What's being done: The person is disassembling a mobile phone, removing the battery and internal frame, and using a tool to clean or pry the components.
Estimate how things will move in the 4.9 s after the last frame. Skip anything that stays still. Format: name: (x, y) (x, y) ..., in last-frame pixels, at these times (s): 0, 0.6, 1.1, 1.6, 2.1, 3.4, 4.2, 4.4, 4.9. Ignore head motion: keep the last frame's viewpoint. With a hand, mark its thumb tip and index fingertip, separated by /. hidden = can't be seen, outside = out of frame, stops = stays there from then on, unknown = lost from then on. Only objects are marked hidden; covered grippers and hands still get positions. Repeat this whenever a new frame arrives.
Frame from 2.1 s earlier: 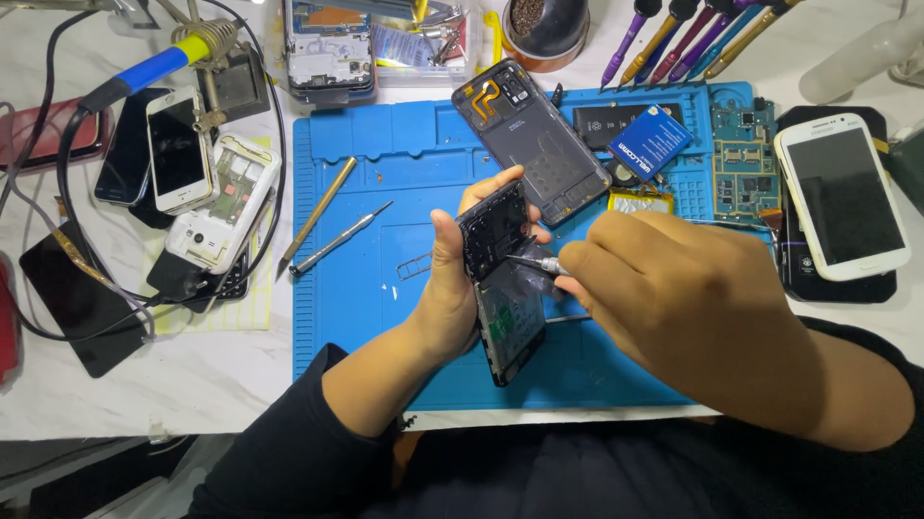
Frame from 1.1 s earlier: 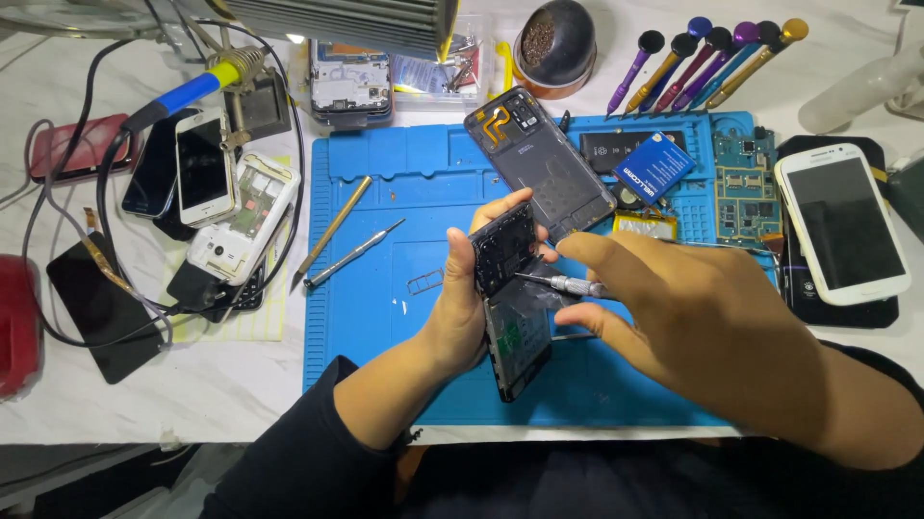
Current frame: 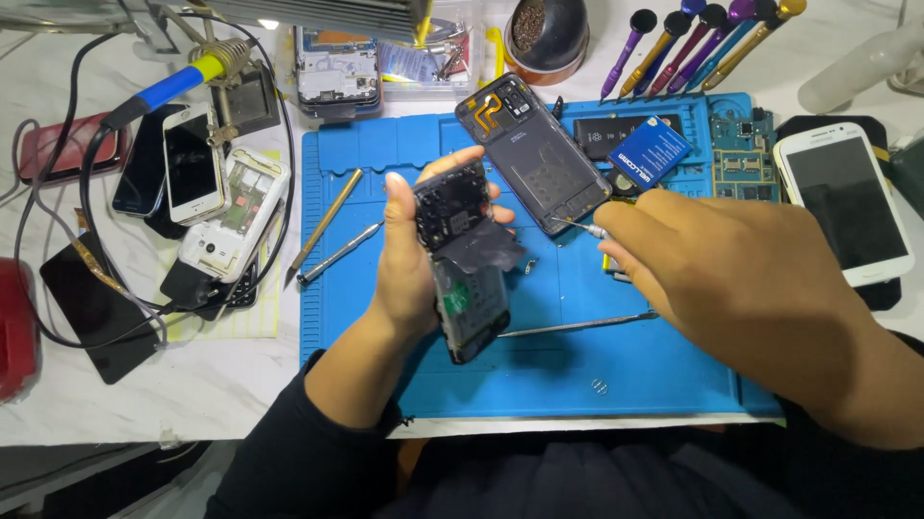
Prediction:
opened smartphone with exposed battery: (462, 259) (487, 276) (493, 282) (501, 290) (500, 294) (506, 305) stops
silver precision screwdriver: (598, 232) (557, 253) (578, 242) (539, 276) (525, 287) (536, 296) (560, 297) (550, 293) (549, 292)
left hand: (394, 177)/(481, 156) (428, 173)/(515, 181) (436, 180)/(517, 185) (453, 202)/(527, 190) (452, 204)/(525, 191) (450, 216)/(522, 198) stops
right hand: (618, 251)/(630, 250) (559, 265)/(571, 224) (580, 254)/(587, 210) (565, 285)/(566, 280) (553, 297)/(551, 293) (549, 313)/(546, 276) (550, 322)/(560, 253) (551, 309)/(548, 253) (549, 321)/(533, 237)

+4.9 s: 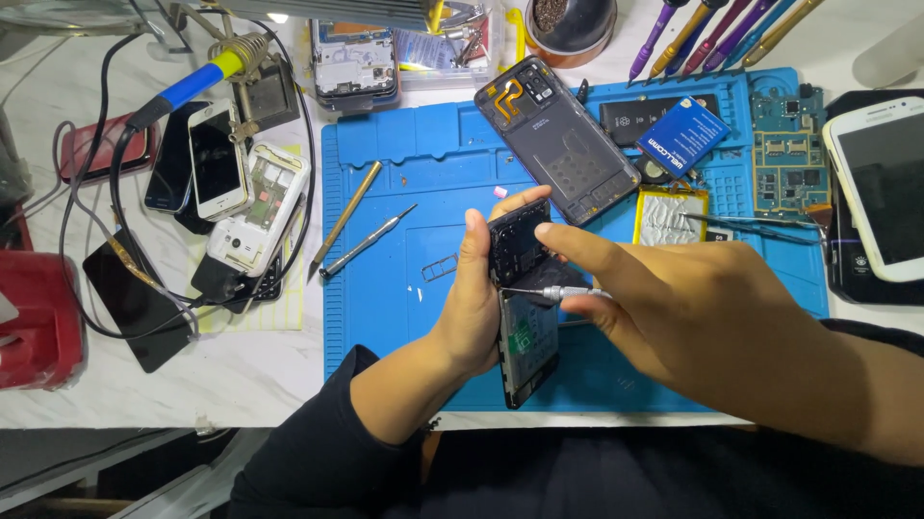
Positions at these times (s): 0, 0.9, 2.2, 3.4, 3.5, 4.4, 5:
opened smartphone with exposed battery: (525, 306) (522, 289) (514, 281) (505, 287) (505, 287) (509, 287) (515, 288)
silver precision screwdriver: (572, 293) (639, 183) (633, 215) (600, 246) (600, 248) (596, 277) (589, 264)
left hand: (471, 211)/(548, 191) (459, 222)/(554, 184) (455, 179)/(529, 186) (414, 230)/(528, 199) (412, 232)/(527, 202) (402, 206)/(558, 204) (413, 196)/(560, 203)
right hand: (571, 323)/(554, 236) (651, 202)/(643, 174) (629, 238)/(622, 194) (642, 272)/(614, 246) (642, 274)/(613, 248) (634, 304)/(610, 276) (628, 296)/(601, 264)

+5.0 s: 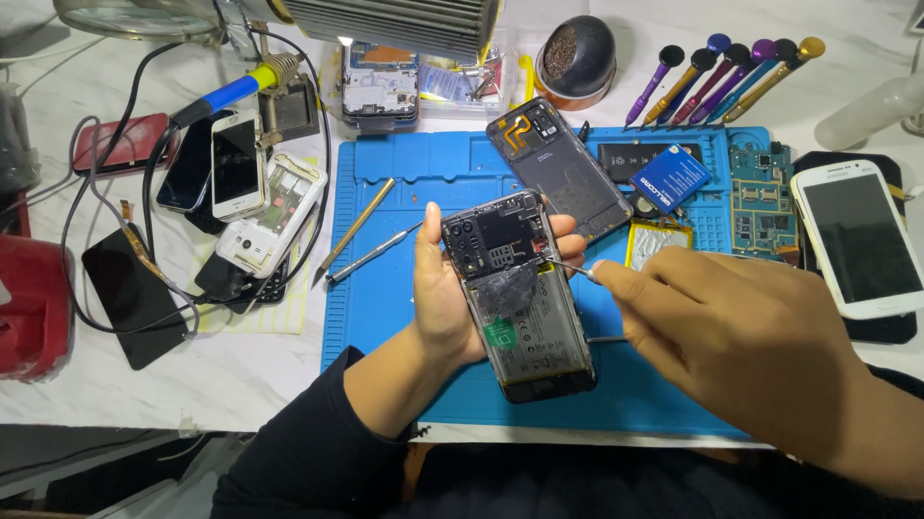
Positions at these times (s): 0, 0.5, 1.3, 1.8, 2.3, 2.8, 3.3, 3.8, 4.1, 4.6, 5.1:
opened smartphone with exposed battery: (518, 296) (517, 297) (507, 295) (502, 288) (509, 276) (517, 284) (523, 279) (526, 274) (524, 282) (537, 282) (527, 295)
silver precision screwdriver: (589, 274) (584, 276) (575, 267) (575, 263) (588, 243) (592, 232) (602, 232) (607, 236) (612, 237) (619, 250) (612, 258)
left hand: (430, 206)/(564, 220) (428, 208)/(548, 212) (413, 203)/(527, 196) (406, 197)/(544, 210) (420, 190)/(454, 166) (489, 247)/(493, 184) (501, 247)/(493, 180) (490, 204)/(503, 190) (486, 276)/(520, 185) (551, 309)/(530, 196) (536, 266)/(516, 201)
right hand: (623, 304)/(600, 274) (617, 303)/(595, 281) (604, 283)/(582, 261) (597, 279)/(578, 261) (592, 255)/(571, 233) (589, 242)/(570, 221) (603, 241)/(585, 222) (612, 244)/(589, 228) (617, 244)/(593, 235) (622, 252)/(601, 247) (611, 266)/(589, 253)

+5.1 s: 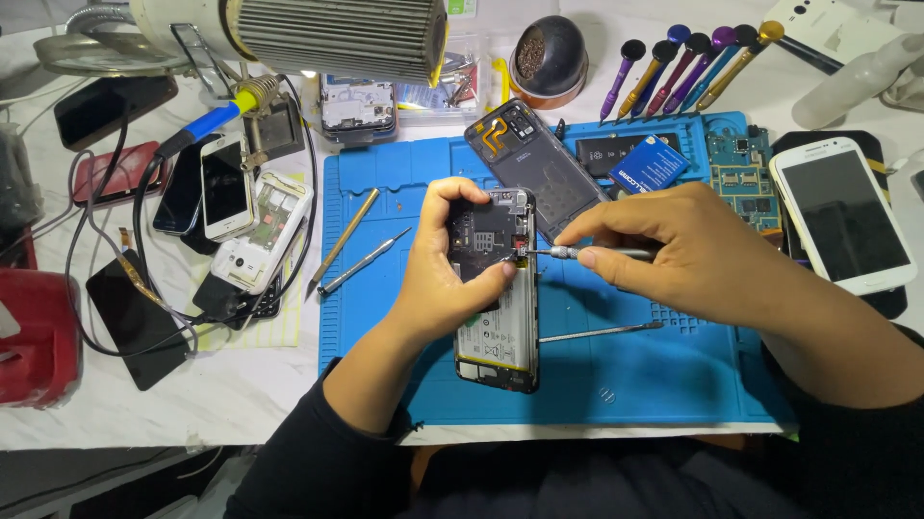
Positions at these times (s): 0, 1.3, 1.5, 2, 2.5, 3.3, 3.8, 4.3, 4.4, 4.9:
opened smartphone with exposed battery: (500, 294) (497, 287) (494, 284) (493, 286) (491, 284) (486, 275) (488, 269) (481, 268) (481, 268) (488, 271)
silver precision screwdriver: (580, 252) (565, 250) (551, 247) (556, 243) (557, 244) (572, 243) (555, 249) (561, 244) stops
left hand: (506, 266)/(482, 204) (496, 255)/(471, 204) (493, 252)/(467, 202) (490, 249)/(466, 197) (492, 248)/(468, 199) (479, 240)/(450, 193) (471, 244)/(426, 203) (466, 244)/(420, 199) (466, 245)/(419, 202) (472, 255)/(421, 206)
right hand: (579, 261)/(558, 249) (580, 263)/(555, 246) (586, 264)/(552, 247) (594, 262)/(558, 243) (599, 257)/(561, 241) (574, 259)/(549, 239) (565, 262)/(537, 239) (554, 255)/(537, 236) (555, 257)/(539, 237) (561, 259)/(543, 238)

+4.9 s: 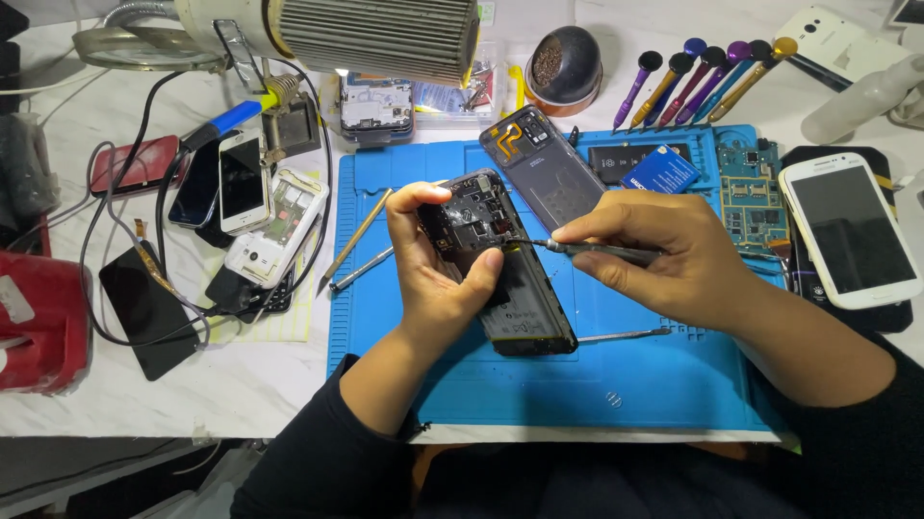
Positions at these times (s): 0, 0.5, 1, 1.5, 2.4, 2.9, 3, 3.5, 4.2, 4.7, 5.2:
opened smartphone with exposed battery: (507, 268) (505, 278) (506, 280) (503, 280) (498, 281) (500, 275) (500, 272) (504, 269) (501, 267) (510, 276) (528, 289)
silver precision screwdriver: (580, 249) (583, 254) (580, 248) (574, 246) (577, 241) (557, 242) (557, 242) (569, 250) (546, 245) (624, 192) (605, 214)
left hand: (492, 252)/(443, 203) (496, 260)/(449, 207) (493, 256)/(453, 200) (493, 250)/(454, 195) (497, 246)/(466, 193) (498, 236)/(463, 193) (500, 235)/(462, 194) (496, 240)/(457, 194) (489, 235)/(456, 193) (504, 243)/(467, 207) (534, 259)/(506, 222)
right hand: (578, 259)/(561, 238) (578, 268)/(559, 245) (573, 262)/(556, 237) (567, 258)/(553, 237) (570, 255)/(555, 233) (586, 257)/(560, 240) (585, 261)/(558, 240) (586, 260)/(564, 232) (581, 260)/(550, 243) (575, 241)/(616, 225) (551, 259)/(600, 247)

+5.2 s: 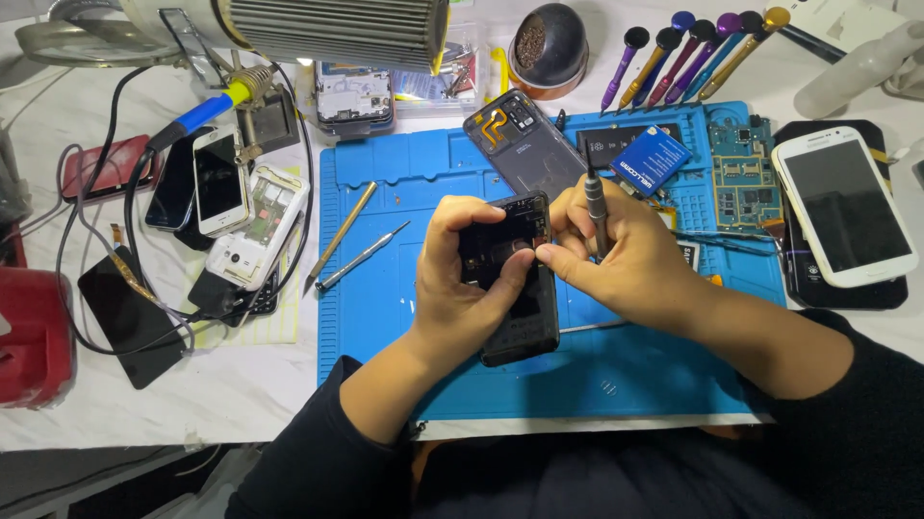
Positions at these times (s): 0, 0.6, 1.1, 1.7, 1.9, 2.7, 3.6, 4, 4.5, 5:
opened smartphone with exposed battery: (517, 283) (503, 265) (504, 265) (506, 244) (414, 191) (433, 207) (472, 230) (494, 248) stops
silver precision screwdriver: (595, 202) (578, 195) (577, 187) (598, 173) (556, 196) (562, 243) (550, 228) (532, 214) stops
left hand: (522, 251)/(491, 214) (526, 243)/(516, 217) (507, 223)/(521, 211) (497, 232)/(485, 196) (385, 169)/(389, 143) (416, 174)/(425, 153) (464, 222)/(421, 134) (487, 231)/(455, 135) stops
right hand: (541, 250)/(590, 236) (526, 254)/(573, 223) (535, 257)/(563, 216) (551, 230)/(581, 194) (575, 207)/(573, 193) (592, 247)/(574, 247) (588, 243)/(551, 224) (569, 225)/(538, 209) (567, 223)/(536, 213) (567, 222)/(533, 215)

